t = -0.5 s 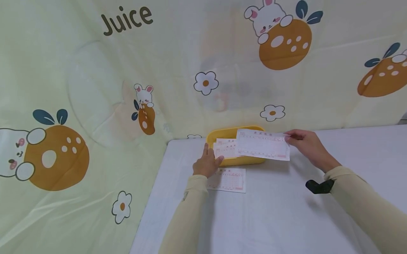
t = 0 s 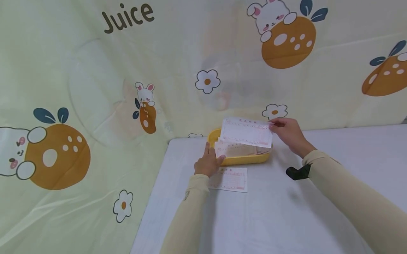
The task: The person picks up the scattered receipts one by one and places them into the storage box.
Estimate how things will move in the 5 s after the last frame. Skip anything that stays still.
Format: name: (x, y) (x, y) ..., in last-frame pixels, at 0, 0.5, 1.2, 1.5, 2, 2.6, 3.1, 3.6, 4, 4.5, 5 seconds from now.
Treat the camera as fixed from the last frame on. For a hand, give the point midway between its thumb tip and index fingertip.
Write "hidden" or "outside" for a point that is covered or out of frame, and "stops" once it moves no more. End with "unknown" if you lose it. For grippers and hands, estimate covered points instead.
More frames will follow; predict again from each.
white receipt with red print: (246, 133) (238, 128) (240, 133) (238, 137) (238, 146) stops
right hand: (274, 124) (265, 119) (265, 124) (261, 127) (259, 127) (255, 136) (258, 154) (255, 167) (251, 170) stops

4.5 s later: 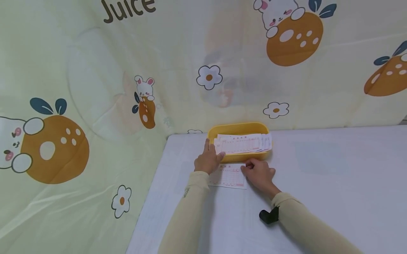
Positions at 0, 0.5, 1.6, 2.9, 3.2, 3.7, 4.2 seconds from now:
white receipt with red print: (227, 176) (229, 177) (235, 185) (243, 136) (239, 129) (242, 132) (243, 139)
right hand: (249, 167) (251, 165) (259, 172) (271, 124) (266, 118) (267, 121) (266, 126)

